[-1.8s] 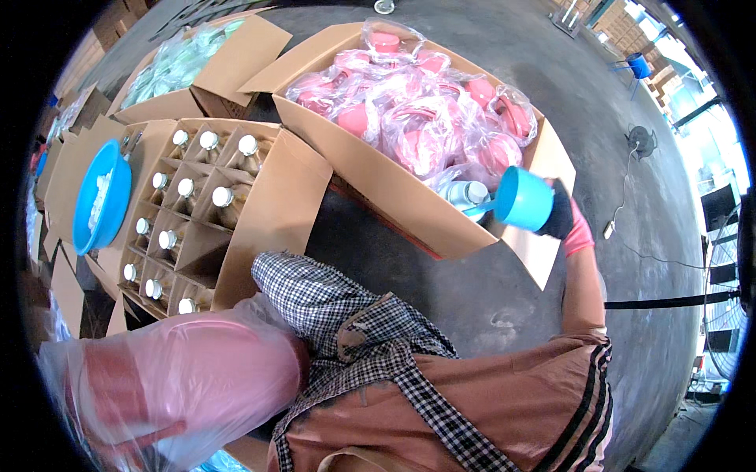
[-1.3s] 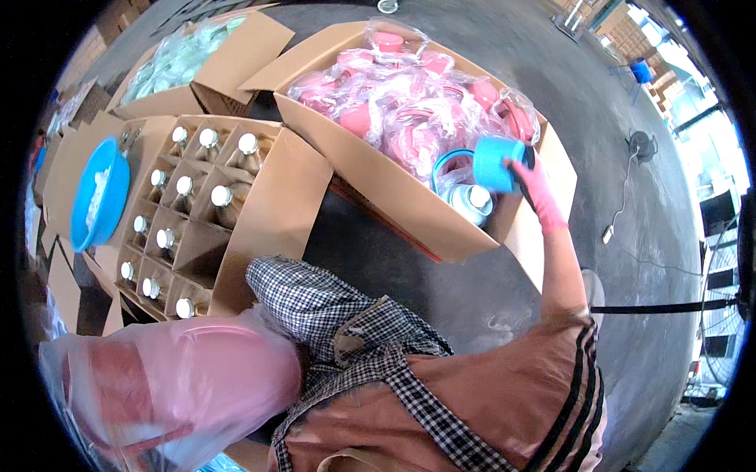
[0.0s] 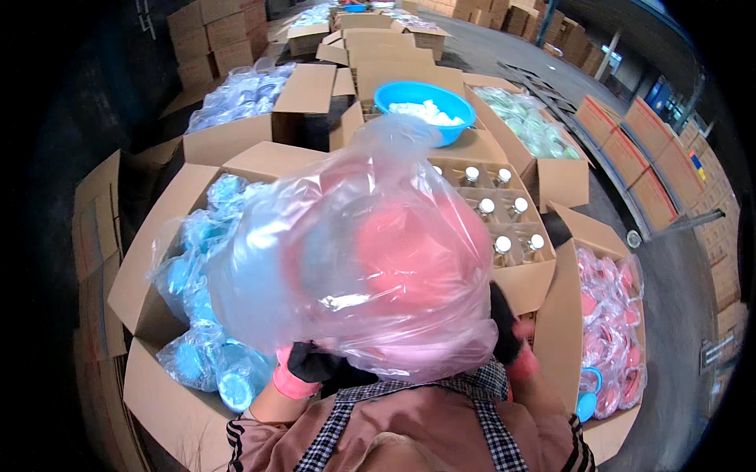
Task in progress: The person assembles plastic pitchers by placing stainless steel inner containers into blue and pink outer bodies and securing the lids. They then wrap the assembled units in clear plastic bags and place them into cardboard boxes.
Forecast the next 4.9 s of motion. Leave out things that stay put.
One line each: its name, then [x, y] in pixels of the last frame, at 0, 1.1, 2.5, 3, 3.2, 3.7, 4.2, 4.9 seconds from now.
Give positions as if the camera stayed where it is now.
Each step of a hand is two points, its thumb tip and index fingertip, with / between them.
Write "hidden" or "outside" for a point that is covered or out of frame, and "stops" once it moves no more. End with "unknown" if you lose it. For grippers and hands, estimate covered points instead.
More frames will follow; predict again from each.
pink pitcher body: [396, 289] [447, 310] [492, 342] [478, 346] [483, 325] [459, 224] [404, 315] [408, 332]
round pink lid with black center: hidden [436, 388] [399, 338] [392, 334] [385, 319] [487, 114] [409, 243] [421, 265]
clear plastic bag: [348, 254] [462, 297] [465, 341] [433, 336] [368, 316] [390, 349] [394, 370] [408, 370]
left hand: [307, 335]/[322, 307] [342, 357]/[342, 289] [425, 362]/[417, 327] [405, 342]/[402, 320] [343, 317]/[339, 302] [423, 357]/[425, 337] [399, 374]/[396, 359] [375, 350]/[377, 340]
right hand: [481, 310]/[466, 281] [465, 284]/[462, 260] [584, 335]/[589, 292] [495, 344]/[485, 312] [543, 299]/[540, 263] [482, 282]/[489, 270] [428, 377]/[431, 360] [438, 368]/[438, 356]

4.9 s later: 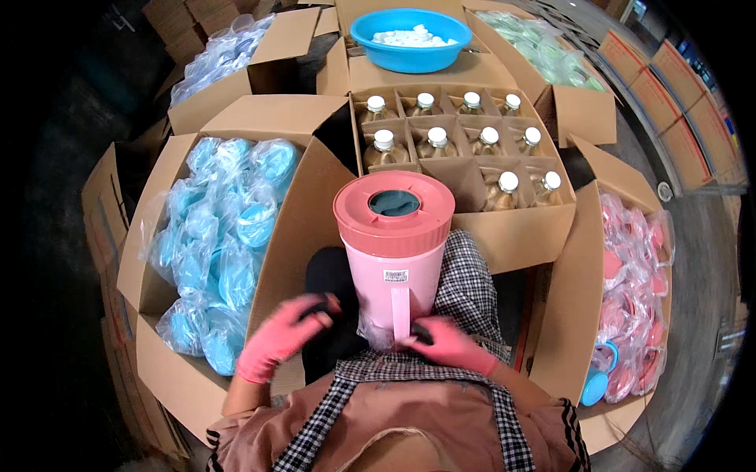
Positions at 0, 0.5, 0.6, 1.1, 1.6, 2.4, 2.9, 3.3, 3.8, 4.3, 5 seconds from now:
pink pitcher body: [396, 283] [397, 282] [418, 278] [401, 269] [401, 269] [401, 269] [401, 269] [401, 269] [398, 273] [394, 272] [389, 265]
round pink lid with black center: [393, 209] [394, 206] [402, 200] [363, 149] [325, 131] [304, 157] [232, 228] [226, 214] [301, 242] [294, 237] [379, 155]
shiny steel inner container: [397, 197] [397, 197] [397, 197] [397, 197] [397, 197] [387, 188] [429, 81] [322, 109] [390, 163] [383, 204] [389, 220]
left hand: [327, 316]/[335, 303] [360, 205]/[342, 164] [396, 261]/[378, 202] [356, 212]/[336, 154] [320, 162]/[316, 152] [287, 192]/[287, 183] [254, 200]/[274, 180] [268, 166]/[263, 160] [296, 196]/[328, 188] [301, 193]/[343, 175] [334, 161]/[322, 115]
right hand: [413, 334]/[416, 319] [458, 196]/[451, 178] [465, 186]/[453, 175] [449, 141]/[442, 99] [389, 109]/[395, 135] [395, 197]/[399, 175] [544, 61]/[552, 59] [417, 219]/[427, 148] [427, 171]/[450, 127] [420, 233]/[430, 197] [466, 109]/[415, 119]

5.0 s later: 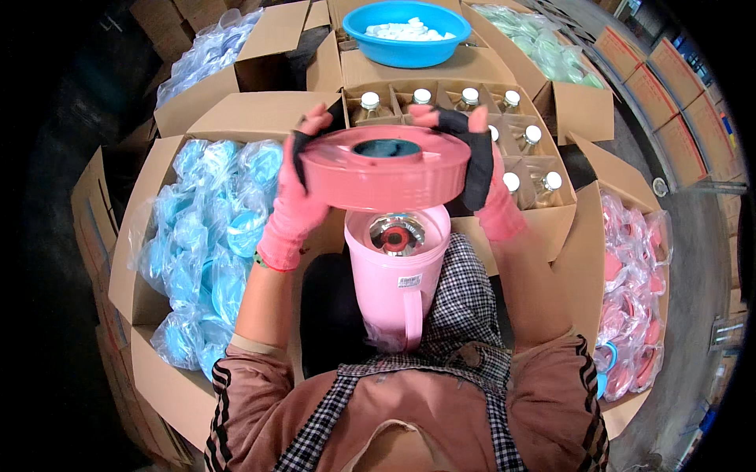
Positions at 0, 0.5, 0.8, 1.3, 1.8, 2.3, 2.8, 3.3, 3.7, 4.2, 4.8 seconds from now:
pink pitcher body: [396, 281] [400, 275] [400, 279] [400, 279] [396, 286] [399, 288] [399, 291] [392, 297] [386, 304] stops
round pink lid with black center: [385, 163] [395, 206] [391, 205] [391, 207] [386, 213] [392, 215] [398, 218] [399, 220] [400, 212] [351, 177] [377, 175]
left hand: [337, 170]/[322, 118] [333, 210]/[358, 182] [331, 193]/[353, 182] [329, 196]/[346, 186] [328, 201]/[349, 188] [334, 205]/[348, 191] [350, 202]/[352, 184] [344, 173]/[370, 175] [352, 249]/[352, 204] [357, 267]/[318, 209] [390, 260]/[335, 191]
right hand: [481, 116]/[423, 123] [438, 182]/[423, 174] [435, 176]/[421, 172] [434, 174]/[421, 171] [428, 200]/[427, 183] [440, 190]/[427, 182] [448, 173]/[434, 167] [443, 187]/[430, 178] [467, 139]/[436, 123] [360, 222]/[396, 158] [400, 168]/[375, 169]

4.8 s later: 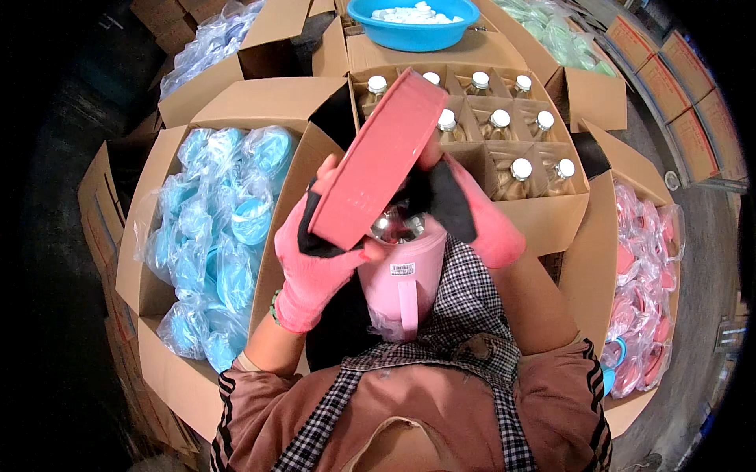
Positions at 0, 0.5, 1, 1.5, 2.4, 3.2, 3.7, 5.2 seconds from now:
pink pitcher body: [402, 281] [402, 281] [403, 259] [408, 254] [398, 289] [388, 287] [383, 294] [378, 303]
round pink lid with black center: [378, 159] [392, 167] [394, 205] [400, 206] [395, 216] [395, 213] [399, 222] [398, 249]
left hand: [392, 250]/[335, 177] [376, 221]/[365, 162] [331, 190]/[345, 168] [345, 223]/[355, 187] [370, 283]/[366, 238] [339, 189]/[347, 178] [366, 206]/[366, 180] [369, 197]/[411, 198]
right hand: [403, 151]/[377, 153] [466, 145]/[444, 146] [443, 178]/[424, 165] [455, 193]/[443, 163] [435, 272]/[433, 231] [472, 189]/[455, 180] [458, 180]/[439, 175] [421, 248]/[417, 241]

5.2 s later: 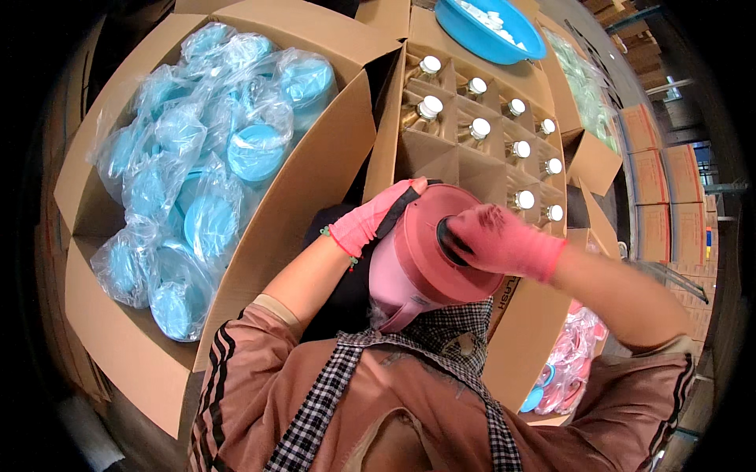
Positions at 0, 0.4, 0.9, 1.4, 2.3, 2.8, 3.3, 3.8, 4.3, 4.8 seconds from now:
pink pitcher body: [396, 289] [395, 293] [398, 290] [435, 264] [414, 283] [464, 300] [464, 300] [440, 292] [534, 272] [530, 260]
round pink lid with black center: [449, 244] [450, 244] [444, 236] [500, 223] [476, 221] [585, 280] [585, 280] [470, 213] [615, 185] [582, 163]
clear plastic bag: [379, 319] [379, 319] [379, 319] [394, 325] [276, 101] [529, 232] [519, 88] [461, 243] [554, 207] [520, 221]
left hand: [424, 179]/[449, 193] [423, 180]/[448, 194] [405, 171]/[429, 187] [395, 303]/[392, 253] [176, 249]/[143, 205] [390, 334]/[379, 207] [363, 40]/[356, 8] [342, 229]/[355, 223] [423, 179]/[441, 164] [387, 249]/[393, 234]
right hand: [461, 248]/[457, 239] [469, 256]/[461, 246] [461, 315]/[462, 298] [438, 312]/[434, 303] [454, 342]/[460, 330] [538, 306]/[524, 268] [547, 190]/[555, 168] [441, 350]/[439, 326] [543, 300]/[540, 273] [527, 301]/[532, 276]

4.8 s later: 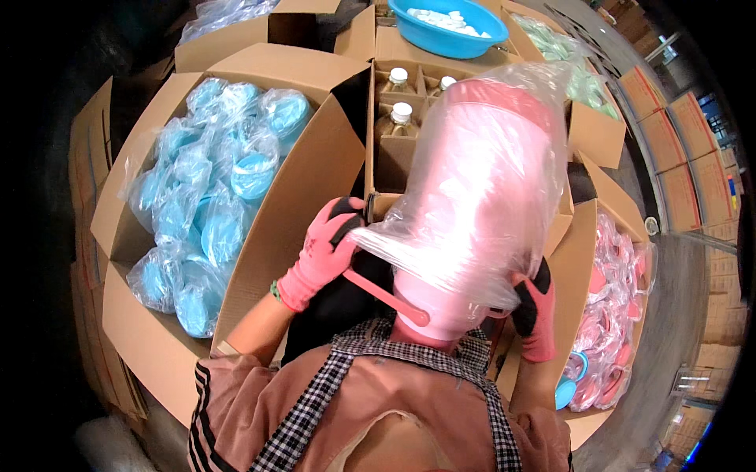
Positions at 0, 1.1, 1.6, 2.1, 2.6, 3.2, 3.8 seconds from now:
pink pitcher body: [472, 212] [368, 250] [62, 245] [111, 217] [129, 252] [142, 233] [143, 246]
round pink lid with black center: [502, 104] [349, 154] hidden hidden hidden hidden hidden
clear plastic bag: [484, 189] [371, 219] [45, 226] [117, 227] [143, 251] [154, 230] [150, 238]
left hand: [356, 234]/[360, 221] [347, 324]/[351, 305] [47, 303]/[48, 251] [75, 221]/[81, 206] [104, 261]/[107, 264] [139, 229]/[128, 240] [118, 240]/[121, 245]
right hand: [515, 274]/[522, 250] [447, 266]/[454, 232] [262, 151]/[275, 69] [411, 222]/[414, 195] [417, 243]/[421, 216] [461, 269]/[476, 242] [450, 266]/[463, 237]

